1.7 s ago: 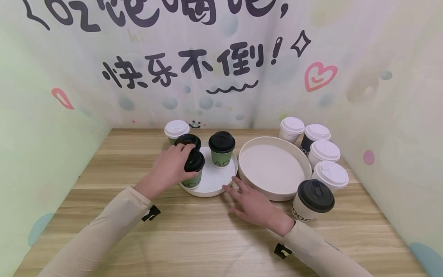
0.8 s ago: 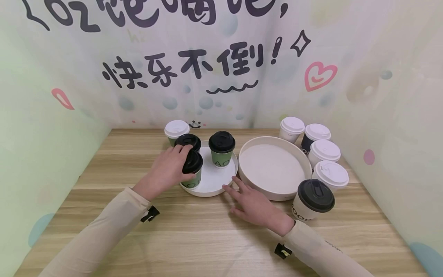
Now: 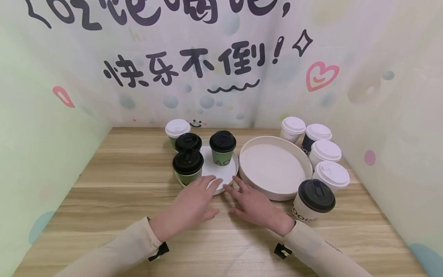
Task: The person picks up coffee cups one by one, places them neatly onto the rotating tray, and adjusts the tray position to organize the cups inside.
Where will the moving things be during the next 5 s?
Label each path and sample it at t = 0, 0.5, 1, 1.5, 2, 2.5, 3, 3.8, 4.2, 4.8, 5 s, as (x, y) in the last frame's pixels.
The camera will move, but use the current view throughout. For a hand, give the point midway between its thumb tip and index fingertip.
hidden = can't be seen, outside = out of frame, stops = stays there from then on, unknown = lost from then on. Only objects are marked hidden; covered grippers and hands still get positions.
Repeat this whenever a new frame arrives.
green cup with black lid: (188, 167) (188, 167) (188, 167) (187, 166) (183, 162) (182, 158) stops
green cup with black lid: (222, 148) (222, 148) (222, 148) (223, 149) (224, 154) (224, 157) stops
brown cup with black lid: (188, 144) (188, 144) (188, 144) (189, 143) (194, 143) (198, 142) stops
left hand: (219, 194) (221, 206) (220, 207) (217, 206) (207, 202) (201, 200) (198, 196) (189, 128) (188, 112) (184, 117) (183, 121)

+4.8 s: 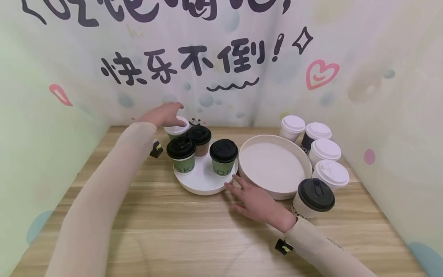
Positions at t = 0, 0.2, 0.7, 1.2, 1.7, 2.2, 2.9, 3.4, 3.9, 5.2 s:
green cup with white lid: (177, 129) (177, 129) (179, 127) (180, 127) (177, 124) (176, 116) (180, 105) (192, 109) (200, 121) (204, 151)
left hand: (183, 115) (182, 119) (180, 123) (180, 124) (178, 119) (177, 107) (183, 96) (194, 98) (203, 110) (207, 141)

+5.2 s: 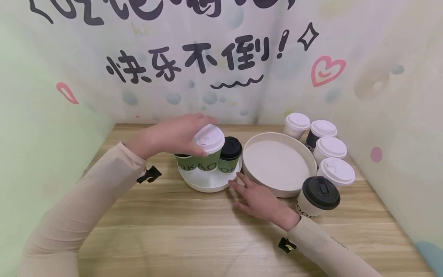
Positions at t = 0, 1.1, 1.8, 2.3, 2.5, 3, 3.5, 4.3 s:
green cup with white lid: (208, 148) (213, 166) stops
left hand: (211, 139) (215, 160) stops

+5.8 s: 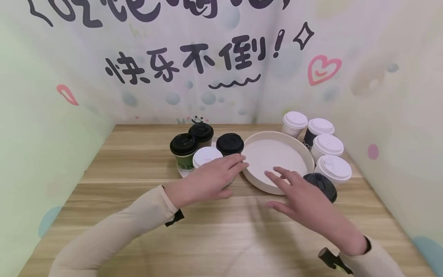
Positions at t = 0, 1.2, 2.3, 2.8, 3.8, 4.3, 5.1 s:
white cup with black lid: (319, 189) (314, 193) (317, 185) (309, 169) (291, 163) (288, 166) (286, 167)
left hand: (240, 179) (256, 189) stops
right hand: (266, 188) (311, 189) (315, 180) (308, 165) (289, 156) (285, 159) (284, 161)

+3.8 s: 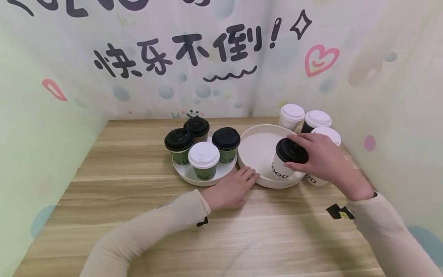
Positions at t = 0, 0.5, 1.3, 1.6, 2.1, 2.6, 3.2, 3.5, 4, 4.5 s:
white cup with black lid: (289, 158) (285, 161) (283, 162) (283, 161) (282, 161) (282, 162) (283, 161) (280, 161) (278, 161) (270, 159)
right hand: (286, 151) (282, 154) (281, 155) (280, 155) (280, 155) (279, 156) (297, 167) (296, 180) (292, 187) (286, 190)

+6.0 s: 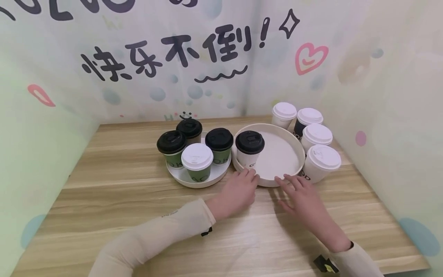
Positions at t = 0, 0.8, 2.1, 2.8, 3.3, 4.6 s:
white cup with white lid: (320, 163) (320, 163) (319, 164) (320, 164) (321, 163) (309, 147)
right hand: (276, 189) (280, 188) (321, 157) (323, 154) (324, 155) (314, 141)

